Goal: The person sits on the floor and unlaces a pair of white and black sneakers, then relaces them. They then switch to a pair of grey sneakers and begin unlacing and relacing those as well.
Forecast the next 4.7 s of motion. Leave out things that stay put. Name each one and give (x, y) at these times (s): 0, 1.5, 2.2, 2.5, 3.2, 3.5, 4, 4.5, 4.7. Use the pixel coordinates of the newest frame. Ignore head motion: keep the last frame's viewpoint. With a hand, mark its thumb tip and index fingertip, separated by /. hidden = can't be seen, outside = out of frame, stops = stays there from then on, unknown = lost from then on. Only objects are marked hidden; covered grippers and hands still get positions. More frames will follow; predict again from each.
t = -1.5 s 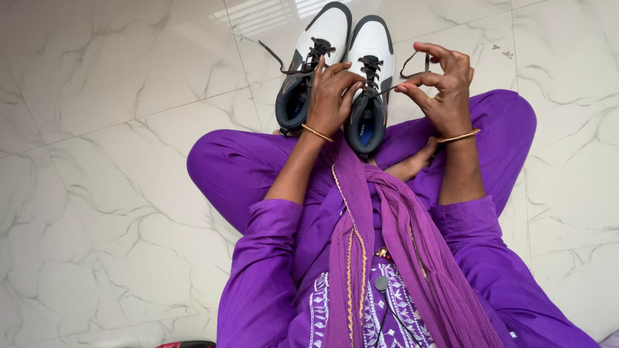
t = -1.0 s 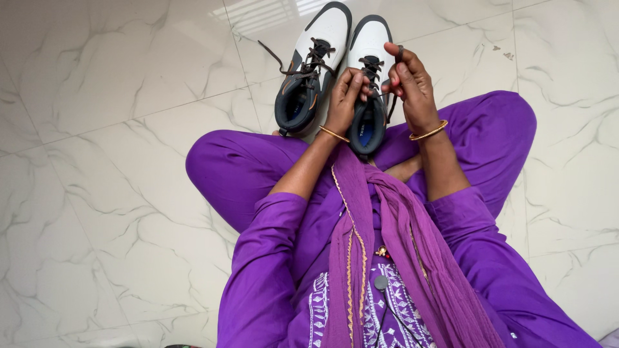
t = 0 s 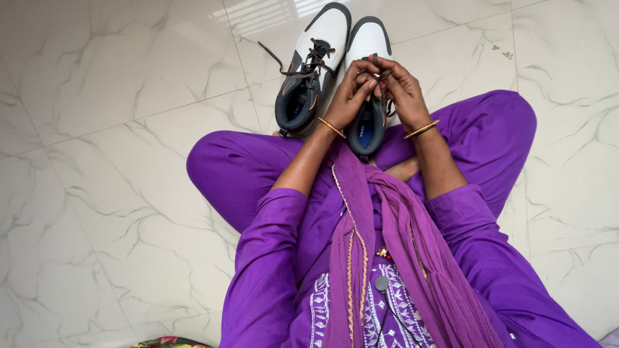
left hand: (374, 82)/(376, 71) (372, 81)/(376, 58) (368, 90)/(375, 70) (369, 85)/(375, 65) (344, 89)/(346, 91) (338, 94)/(337, 94) (350, 86)/(352, 89) (347, 89)/(344, 90) (347, 87)/(349, 83)
right hand: (384, 72)/(374, 57) (380, 68)/(378, 69) (377, 83)/(370, 82) (376, 90)/(384, 56) (409, 85)/(408, 83) (409, 90)/(409, 86) (404, 78)/(395, 79) (404, 82)/(396, 84) (402, 87)/(394, 89)

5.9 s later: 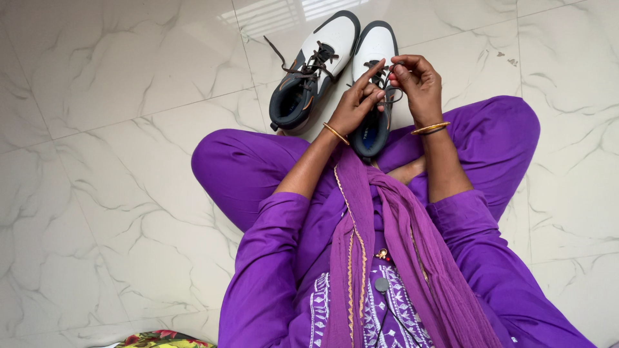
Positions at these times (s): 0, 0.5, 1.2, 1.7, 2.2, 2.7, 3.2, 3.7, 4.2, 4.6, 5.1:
white and black sneaker: (374, 89) (375, 86) (372, 86) (375, 85) (373, 84) (379, 86) (376, 92) (396, 60) (390, 44) (393, 46) (398, 47)
left hand: (381, 96)/(381, 65) (381, 90)/(385, 87) (369, 85)/(370, 79) (376, 90)/(373, 84) (372, 84)/(372, 81) (365, 80)/(365, 79) (355, 69)/(345, 55) (362, 138)/(350, 135) (331, 222)/(328, 219) (277, 266)/(266, 255) (295, 102)/(283, 68)
right hand: (398, 66)/(395, 59) (398, 87)/(396, 82) (381, 91)/(384, 73) (384, 95)/(386, 89) (377, 94)/(382, 87) (402, 98)/(400, 96) (403, 137)/(395, 110) (381, 127)/(366, 113) (355, 134)/(343, 125) (357, 103)/(351, 99) (383, 98)/(371, 96)

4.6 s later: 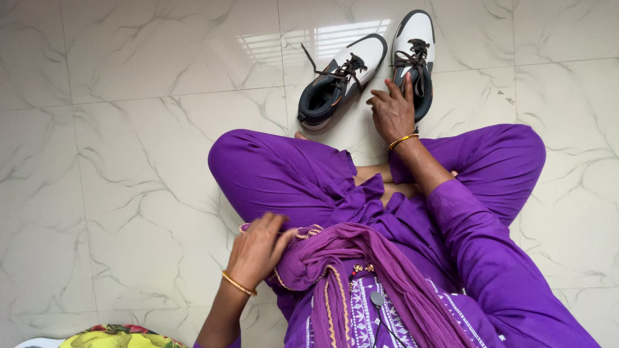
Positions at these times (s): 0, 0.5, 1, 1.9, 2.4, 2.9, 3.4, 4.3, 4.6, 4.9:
white and black sneaker: (341, 81) (340, 76) (351, 94) (352, 92) (349, 91) (351, 95) (353, 93) (361, 101) stops
left hand: (298, 228)/(286, 218) (322, 96)/(317, 65) (358, 113)/(341, 99) (340, 76)/(339, 79) (333, 79)/(323, 57) (349, 95)/(347, 91) (306, 55)/(310, 52) (359, 103)/(355, 100) stops
right hand: (375, 107)/(371, 104) (402, 104)/(391, 101) (374, 90)/(367, 83) (364, 106)/(360, 87) (359, 102)/(357, 91) (357, 92)/(354, 86) (365, 104)/(356, 103) (436, 79)/(443, 46) (366, 93)/(360, 85) (363, 96)/(362, 91)

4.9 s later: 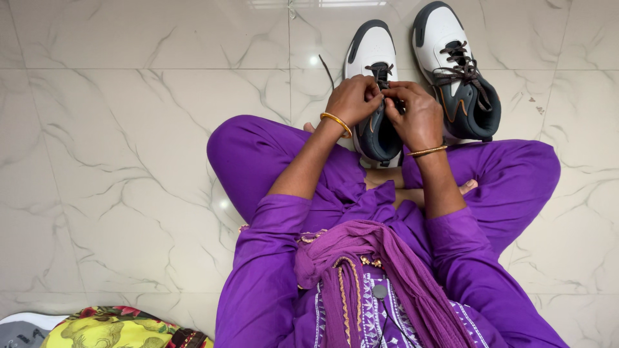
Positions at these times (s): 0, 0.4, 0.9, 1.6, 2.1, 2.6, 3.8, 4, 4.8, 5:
left hand: (380, 98)/(374, 96) (377, 95)/(370, 92) (379, 87)/(380, 89) (384, 85)/(376, 80) (355, 58)/(339, 21) (389, 118)/(383, 100) (385, 91)/(384, 89) (380, 82)/(385, 85) (391, 129)/(377, 113) (393, 122)/(381, 105)
right hand: (387, 100)/(386, 92) (388, 100)/(386, 89) (399, 101)/(396, 98) (419, 115)/(418, 112) (477, 82)/(513, 51) (395, 112)/(394, 99) (401, 106)/(405, 100) (402, 105)/(407, 102) (403, 105)/(411, 99) (401, 105)/(412, 98)

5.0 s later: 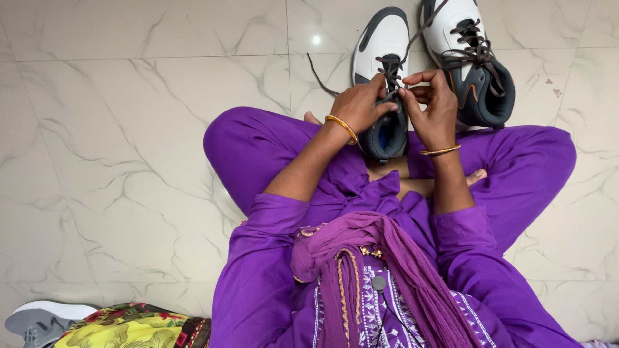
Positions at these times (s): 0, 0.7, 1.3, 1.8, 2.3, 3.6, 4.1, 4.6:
white and black sneaker: (382, 82) (373, 85) (371, 86) (371, 87) (372, 86) (376, 86) (367, 88) (372, 84)
left hand: (394, 108)/(381, 91) (379, 96)/(382, 79) (377, 97)/(381, 82) (376, 91)/(379, 83) (377, 97)/(381, 86) (388, 95)/(381, 93) (388, 95)/(375, 96) (385, 112)/(364, 89)
right hand: (401, 90)/(413, 83) (383, 105)/(389, 94) (382, 106)/(385, 99) (387, 102)/(390, 97) (392, 101)/(393, 95) (397, 95)/(399, 91) (386, 96)/(387, 89) (392, 92)/(396, 90)

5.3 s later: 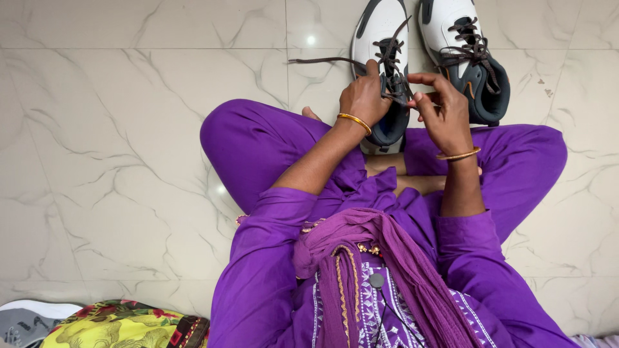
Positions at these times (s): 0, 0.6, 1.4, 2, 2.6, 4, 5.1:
left hand: (388, 92)/(371, 74) (386, 97)/(371, 73) (386, 92)/(373, 73) (390, 98)/(374, 76) (324, 30)/(318, 20) (381, 93)/(389, 61) (375, 91)/(383, 57)
right hand: (411, 93)/(412, 82) (424, 87)/(421, 86) (494, 96)/(505, 61) (443, 105)/(447, 80) (400, 106)/(401, 97) (409, 113)/(404, 108) (523, 138)/(507, 144)

